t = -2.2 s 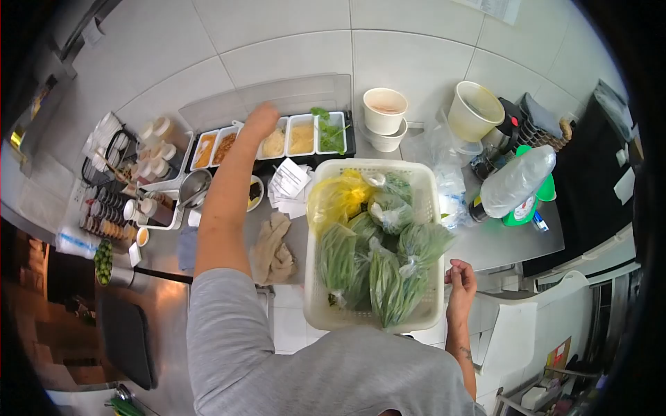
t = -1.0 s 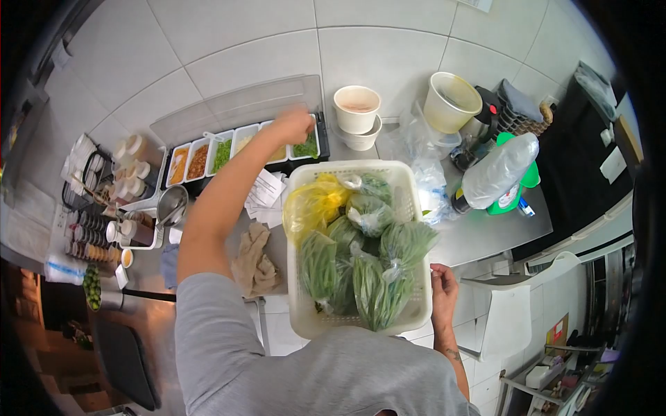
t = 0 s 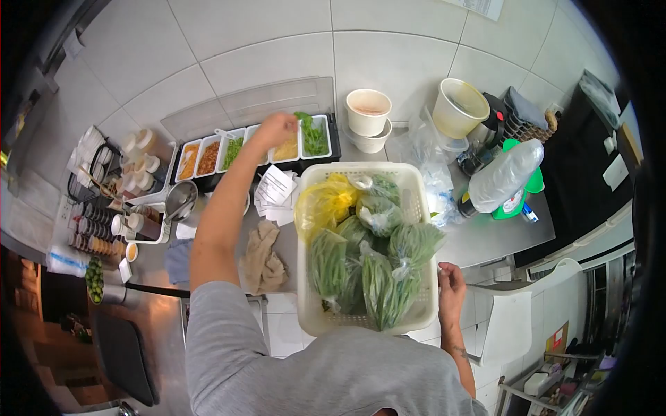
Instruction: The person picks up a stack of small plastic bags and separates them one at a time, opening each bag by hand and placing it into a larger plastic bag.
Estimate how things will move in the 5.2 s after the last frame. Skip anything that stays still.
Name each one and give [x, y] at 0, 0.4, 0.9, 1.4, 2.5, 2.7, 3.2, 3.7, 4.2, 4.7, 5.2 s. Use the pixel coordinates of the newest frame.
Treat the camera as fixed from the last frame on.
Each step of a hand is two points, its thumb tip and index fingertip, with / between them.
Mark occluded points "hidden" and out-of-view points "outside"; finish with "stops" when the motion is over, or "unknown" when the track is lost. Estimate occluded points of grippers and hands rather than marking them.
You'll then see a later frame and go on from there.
stack of small plastic bags with blue stripe: [441, 198] [441, 198] [441, 198] [441, 198] [466, 259] [482, 251] [485, 248] [491, 251] [455, 263] [484, 217] [544, 216]
clear plastic wrapper with blue print: [438, 181] [438, 181] [438, 181] [438, 181] [465, 253] [480, 251] [484, 246] [495, 251] [454, 232] [506, 252] [506, 252]
left hand: [285, 131]/[292, 129] [310, 131]/[316, 129] [312, 126]/[310, 130] [260, 251]/[253, 245] [464, 251]/[470, 245] [472, 242]/[470, 237] [446, 265]/[443, 255] [447, 271]/[440, 250] [381, 275]/[378, 260] [398, 210]/[395, 200] [469, 222]/[471, 209]
right hand: [443, 272]/[441, 268] [441, 272]/[438, 269] [444, 272]/[439, 268] [432, 260]/[429, 250] [467, 228]/[459, 224] [471, 219]/[460, 213] [474, 195]/[462, 191] [481, 197]/[473, 186] [443, 202]/[446, 186] [451, 228]/[450, 205] [488, 217]/[473, 216]

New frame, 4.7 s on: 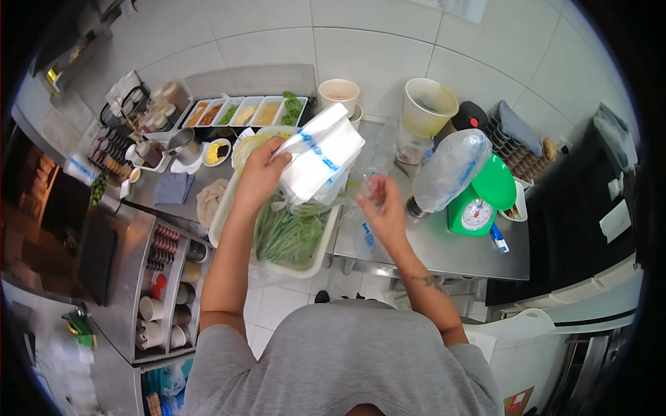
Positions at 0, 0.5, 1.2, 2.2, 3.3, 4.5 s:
stack of small plastic bags with blue stripe: [319, 154] [385, 158] [405, 231] [405, 231] [405, 231] [397, 229]
small clear plastic bag: [377, 151] [379, 151] [382, 152] [436, 250] [456, 165] [466, 163]
left hand: [288, 157]/[292, 152] [365, 190]/[369, 178] [377, 137]/[383, 131] [418, 200]/[421, 198] [425, 168]/[426, 175] [377, 228]/[376, 220]
right hand: [359, 200]/[370, 182] [415, 206]/[402, 204] [422, 221]/[445, 212] [458, 226]/[453, 209] [464, 188]/[472, 186] [411, 232]/[418, 216]

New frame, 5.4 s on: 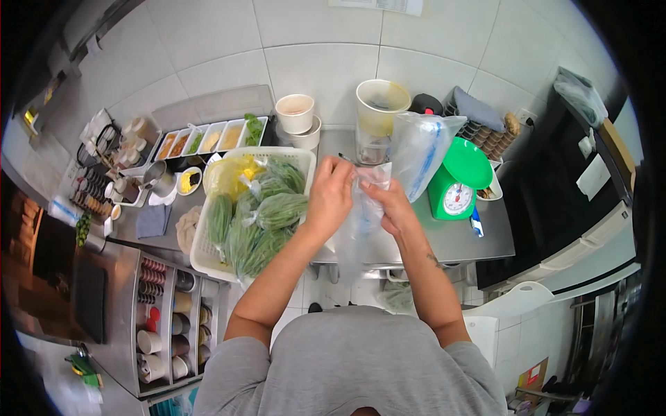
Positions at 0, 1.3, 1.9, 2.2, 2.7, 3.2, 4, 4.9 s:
stack of small plastic bags with blue stripe: [331, 241] [331, 241] [331, 241] [331, 241] [331, 241] [371, 222] [378, 204] [378, 204]
small clear plastic bag: [362, 213] [417, 152] [417, 152] [417, 152] hidden hidden hidden hidden
small clear plastic bag: hidden [471, 248] [407, 181] [422, 125] [430, 152] [423, 138] stops
thin bunch of clear plastic bags: hidden hidden hidden hidden hidden hidden [365, 205] [384, 225]
left hand: [352, 173]/[352, 170] [390, 186]/[383, 193] [383, 200]/[374, 206] [377, 163]/[385, 177] [383, 156]/[383, 160] [352, 225]/[352, 222] [347, 168]/[342, 168] [381, 180]/[379, 177]
right hand: [367, 179]/[361, 170] [432, 191]/[430, 193] [393, 206]/[386, 198] [417, 199]/[404, 196] [424, 165]/[421, 169] [389, 216]/[392, 212] [362, 173]/[356, 163] [400, 189]/[390, 176]

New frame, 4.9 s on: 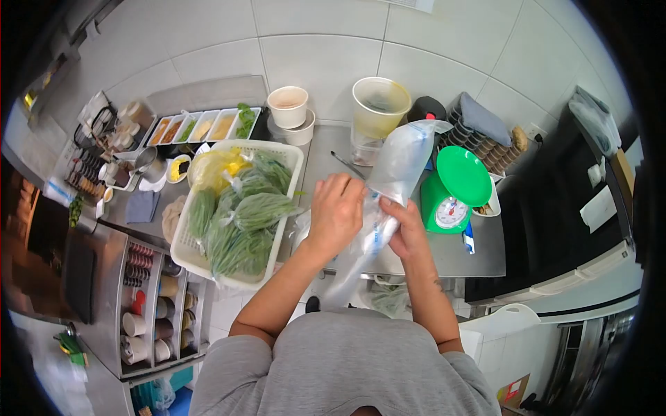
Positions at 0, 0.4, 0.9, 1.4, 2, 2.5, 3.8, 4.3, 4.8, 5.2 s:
thin bunch of clear plastic bags: [361, 241] [402, 263] [400, 241] [380, 257] [380, 250] [384, 243] [413, 243] [403, 240] [386, 263] [384, 256]
small clear plastic bag: hidden [393, 218] [403, 162] [410, 154] [410, 154] [410, 154] [410, 154] hidden hidden hidden
small clear plastic bag: hidden hidden hidden hidden hidden hidden [443, 226] [421, 160] [409, 159] [409, 159]
left hand: [363, 193]/[360, 190] [369, 175]/[375, 184] [371, 163]/[374, 168] [382, 197]/[379, 191] [384, 218]/[378, 210] [382, 201]/[378, 200] [393, 174]/[394, 180] [383, 144]/[387, 148] [360, 166]/[356, 171] [390, 214]/[383, 214]
right hand: [383, 204]/[375, 187] [410, 210]/[397, 198] [416, 176]/[413, 175] [423, 210]/[410, 200] [400, 224]/[399, 195] [395, 212]/[393, 194] [423, 213]/[417, 195] [424, 157]/[417, 153] [413, 215]/[406, 211] [404, 217]/[408, 195]

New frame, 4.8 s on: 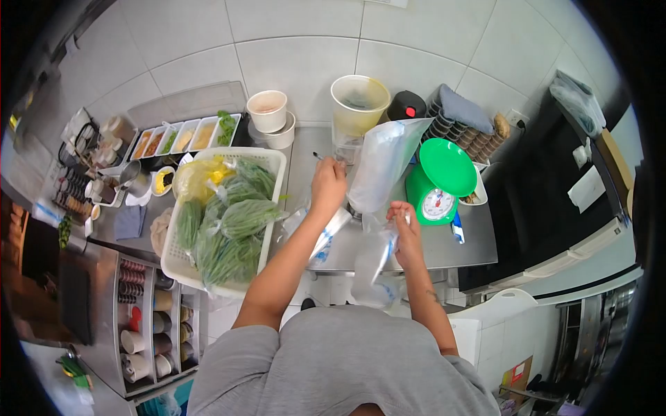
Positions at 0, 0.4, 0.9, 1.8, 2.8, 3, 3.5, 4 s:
thin bunch of clear plastic bags: [377, 260] [373, 253] [406, 255] [360, 261] [363, 244] [365, 246] [414, 238] [369, 247]
small clear plastic bag: hidden hidden [391, 232] [380, 157] [380, 157] [380, 157] [380, 157] hidden
small clear plastic bag: hidden hidden hidden hidden hidden hidden [397, 216] [379, 161]
left hand: [343, 165]/[339, 171] [375, 211]/[369, 211] [351, 166]/[355, 168] [347, 182]/[339, 184] [358, 207]/[352, 206] [359, 201]/[353, 201] [366, 147]/[368, 154] [347, 173]/[346, 179]
right hand: [400, 209]/[393, 207] [390, 212]/[393, 191] [421, 204]/[409, 195] [402, 206]/[391, 205] [377, 213]/[375, 202] [376, 209]/[370, 195] [435, 192]/[419, 177] [385, 189]/[386, 182]

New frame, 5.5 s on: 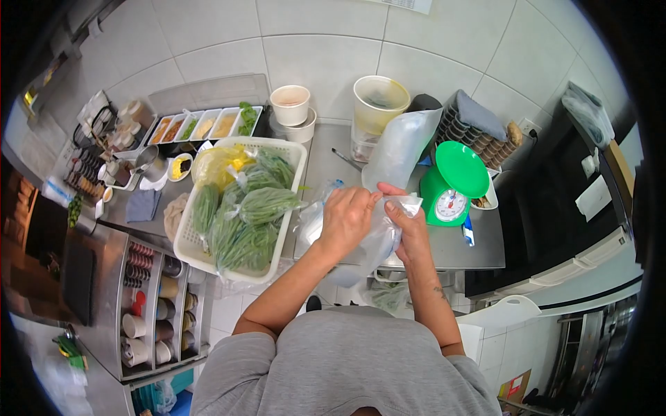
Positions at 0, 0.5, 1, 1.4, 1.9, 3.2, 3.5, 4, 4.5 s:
thin bunch of clear plastic bags: [373, 241] [381, 238] [407, 246] [395, 216] [375, 247] [391, 205] [387, 233] [375, 228] [391, 245]
small clear plastic bag: hidden hidden [398, 222] [412, 160] [395, 154] hidden hidden hidden hidden
small clear plastic bag: hidden hidden hidden hidden hidden [427, 145] [413, 136] stops
left hand: [376, 195]/[366, 204] [382, 193]/[377, 190] [367, 151]/[374, 162] [378, 129]/[382, 135] [362, 167]/[353, 170] [374, 123]/[372, 125] [357, 163]/[353, 166] [376, 188]/[369, 193] [363, 151]/[367, 170]
right hand: [390, 202]/[385, 192] [411, 186]/[400, 179] [431, 195]/[419, 189] [418, 153]/[414, 143] [409, 200]/[407, 195] [426, 133]/[423, 127] [409, 187]/[402, 188] [408, 190]/[392, 171] [413, 179]/[400, 177]

